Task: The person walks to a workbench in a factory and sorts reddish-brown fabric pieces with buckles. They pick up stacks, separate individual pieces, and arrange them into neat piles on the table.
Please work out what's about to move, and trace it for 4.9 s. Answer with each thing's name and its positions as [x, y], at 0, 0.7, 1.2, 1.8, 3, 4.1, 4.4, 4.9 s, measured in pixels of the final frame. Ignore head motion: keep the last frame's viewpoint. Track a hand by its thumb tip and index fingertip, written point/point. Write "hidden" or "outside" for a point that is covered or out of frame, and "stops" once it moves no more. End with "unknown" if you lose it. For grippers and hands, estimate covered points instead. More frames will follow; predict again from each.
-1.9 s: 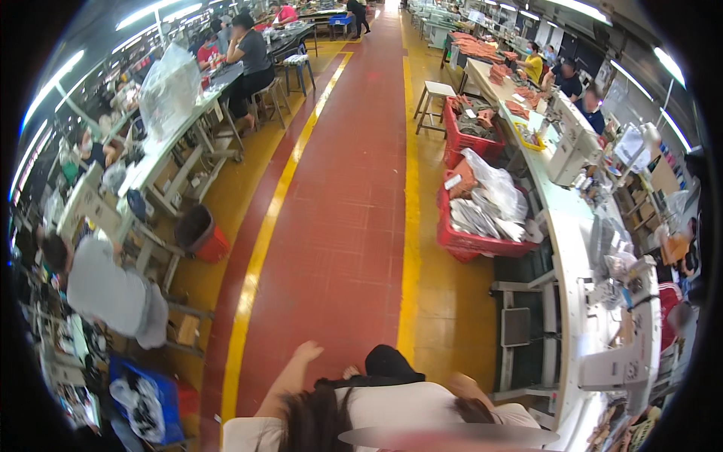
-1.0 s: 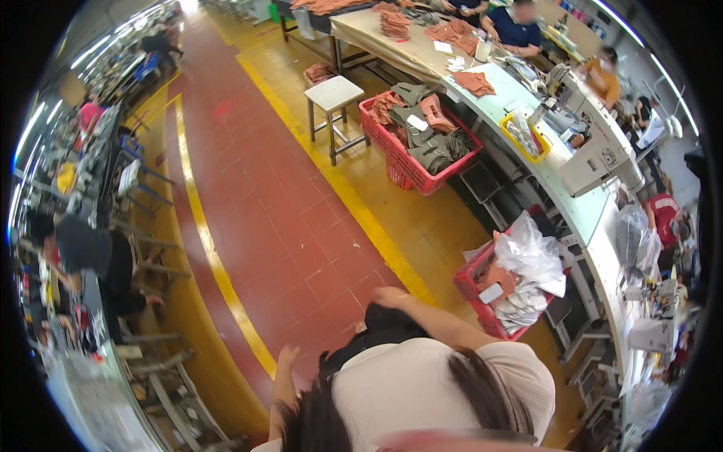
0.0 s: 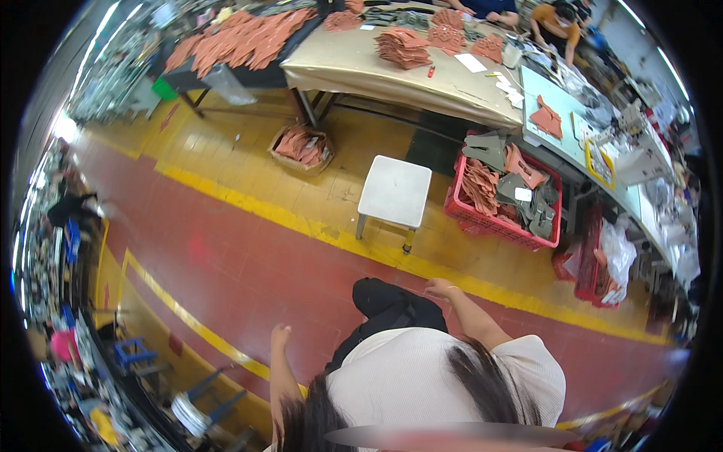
reddish-brown buckled fabric piece: hidden hidden [406, 41] [401, 41] [384, 15] [415, 8] [424, 12] [424, 12]
left hand: [288, 326]/[283, 324] [270, 178]/[269, 178] [351, 79]/[354, 93] [375, 59]/[390, 68] [383, 32]/[382, 41] [374, 37]/[370, 39] [381, 31]/[378, 32] [370, 36]/[367, 36]
right hand: [424, 291]/[427, 287] [330, 149]/[333, 147] [396, 90]/[400, 93] [410, 56]/[414, 71] [384, 42]/[390, 39] [423, 19]/[428, 20] [440, 20]/[427, 20] [428, 23]/[432, 24]

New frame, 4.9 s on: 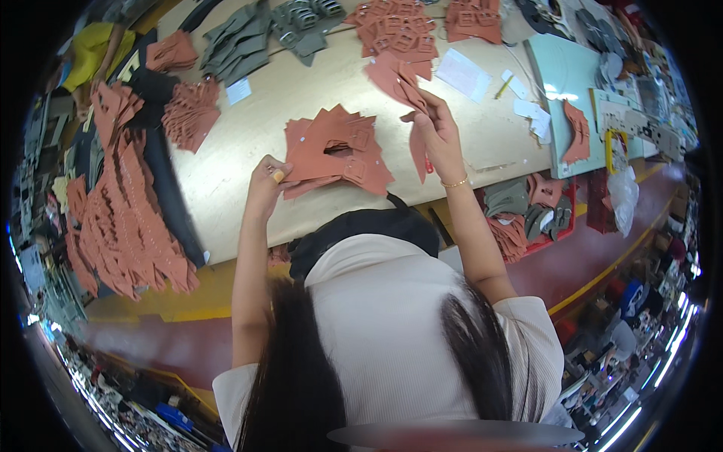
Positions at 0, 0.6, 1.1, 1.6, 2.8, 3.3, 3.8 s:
reddish-brown buckled fabric piece: [407, 99] [320, 152] [319, 152] [318, 151] [320, 152] [324, 153] [348, 150]
left hand: [290, 165]/[284, 169] [291, 163]/[285, 171] [291, 165]/[285, 171] [291, 166]/[285, 171] [291, 166]/[285, 171] [298, 162]/[300, 163] [290, 162]/[293, 164]
right hand: [417, 111]/[415, 91] [354, 182]/[353, 156] [353, 182]/[352, 154] [352, 182]/[351, 152] [354, 183]/[351, 152] [355, 171]/[351, 148] [385, 160]/[375, 156]

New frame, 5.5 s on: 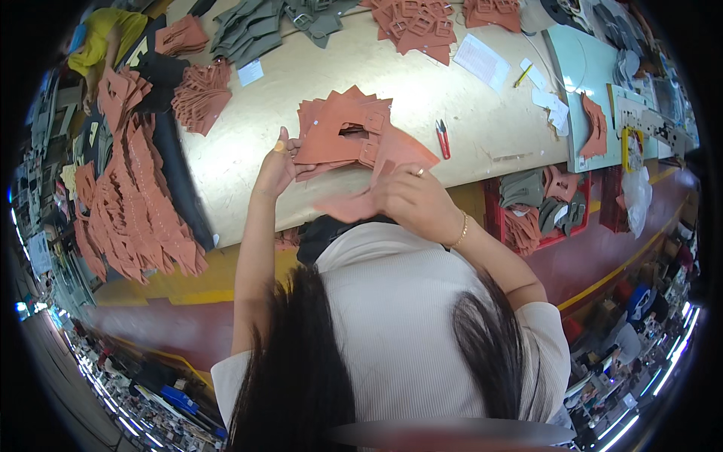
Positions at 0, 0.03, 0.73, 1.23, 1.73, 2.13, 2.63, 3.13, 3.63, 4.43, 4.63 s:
reddish-brown buckled fabric piece: [384, 175] [387, 179] [346, 139] [330, 131] [332, 131] [333, 133] [333, 134] [348, 129] [348, 129] [251, 116] [260, 158]
left hand: [281, 129]/[309, 145] [281, 129]/[309, 145] [281, 128]/[311, 141] [319, 134]/[324, 128] [327, 144]/[329, 121] [324, 147]/[327, 122] [324, 148]/[325, 124] [320, 140]/[323, 139] [319, 139]/[320, 140] [223, 167]/[227, 159] [247, 188]/[248, 185]
right hand: [384, 202]/[384, 199] [387, 213]/[387, 210] [371, 144]/[370, 125] [338, 125]/[335, 114] [331, 124]/[333, 115] [334, 125]/[336, 118] [336, 128]/[338, 124] [448, 140]/[453, 136] [472, 151]/[478, 147] [469, 136]/[470, 134] [462, 137]/[463, 136]

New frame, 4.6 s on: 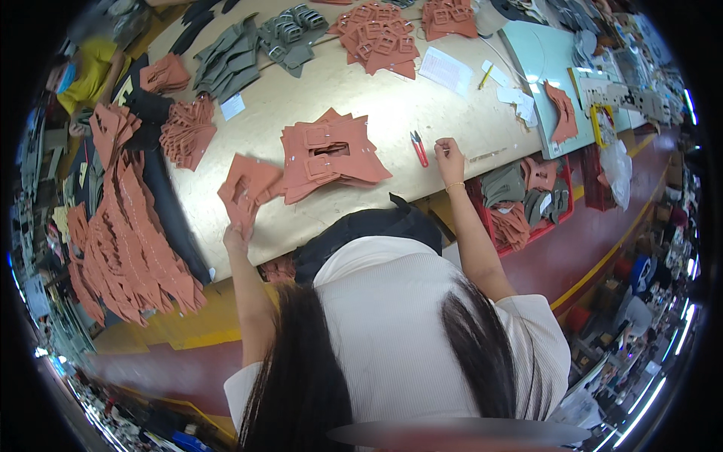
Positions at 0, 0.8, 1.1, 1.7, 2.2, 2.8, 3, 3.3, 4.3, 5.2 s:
reddish-brown buckled fabric piece: [247, 190] [251, 180] [252, 181] [251, 179] [241, 196] [235, 206] stops
reddish-brown buckled fabric piece: [330, 150] [330, 150] [330, 150] [330, 150] [330, 150] [330, 150] [329, 148] [330, 150] [400, 103] [413, 112]
left hand: [238, 220]/[238, 218] [254, 203]/[243, 181] [252, 204]/[244, 187] [262, 198]/[252, 174] [256, 203]/[236, 185] [278, 182]/[273, 174] [286, 178]/[287, 173] [280, 179]/[280, 177] [268, 178]/[281, 182] [286, 190]/[284, 185]
right hand: [437, 145]/[438, 144] [413, 163]/[413, 159] [416, 169]/[415, 165] [411, 176]/[412, 173] [423, 181]/[423, 178] [326, 175]/[327, 154] [318, 178]/[320, 151] [316, 175]/[314, 158] [409, 100]/[405, 84] [413, 128]/[422, 104]

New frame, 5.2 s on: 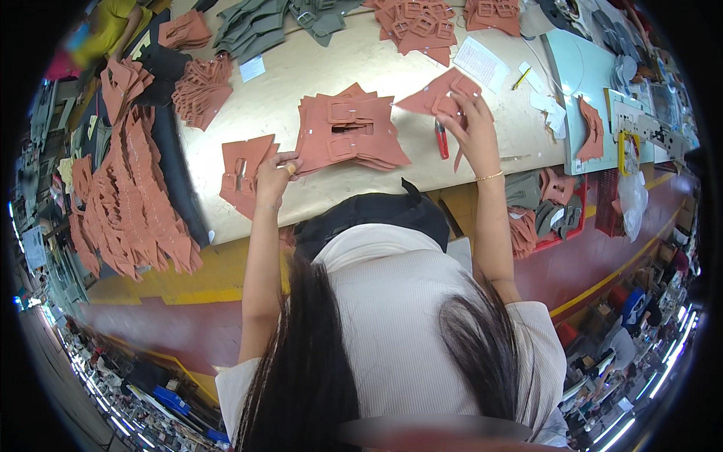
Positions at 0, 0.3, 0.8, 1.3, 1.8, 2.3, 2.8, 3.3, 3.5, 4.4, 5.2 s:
reddish-brown buckled fabric piece: [443, 102] [427, 120] [335, 127] [322, 109] [268, 62] [274, 79] stops
reddish-brown buckled fabric piece: hidden hidden hidden hidden [341, 129] [336, 132] [434, 96] [440, 97] [417, 84] [334, 124] [279, 82]
left hand: [298, 161]/[296, 155] [297, 156]/[299, 153] [298, 143]/[308, 149] [343, 138]/[339, 124] [263, 102]/[261, 98] [276, 124]/[281, 128] [284, 143]/[298, 153] [294, 150]/[297, 150] [294, 152]/[297, 151] [312, 139]/[317, 143] [260, 108]/[261, 111]
right hand: [441, 118]/[453, 94] [427, 141]/[435, 115] [336, 161]/[331, 132] [406, 106]/[408, 92] [419, 108]/[416, 102] [366, 158]/[362, 137] [444, 104]/[436, 98] [456, 103]/[451, 92] [432, 104]/[431, 89] [351, 156]/[350, 140] [402, 100]/[402, 97]

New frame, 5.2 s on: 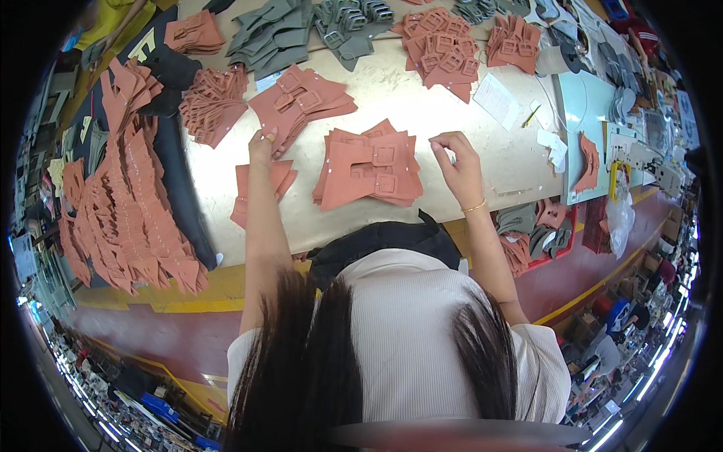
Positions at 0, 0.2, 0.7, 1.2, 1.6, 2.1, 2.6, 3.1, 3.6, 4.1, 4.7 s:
reddish-brown buckled fabric piece: [296, 102] [293, 105] [294, 107] [296, 104] [299, 105] [299, 105] [275, 87] [260, 79] [298, 107] stops
left hand: [275, 128]/[274, 130] [271, 131]/[271, 133] [270, 131]/[252, 128] [305, 123]/[297, 103] [303, 126]/[300, 104] [302, 127]/[300, 105] [274, 92]/[279, 91] [272, 99]/[261, 80] [298, 130]/[301, 108] stops
right hand: [436, 146]/[436, 142] [430, 151]/[430, 147] [416, 156]/[415, 151] [416, 151]/[414, 146] [412, 145]/[411, 143] stops

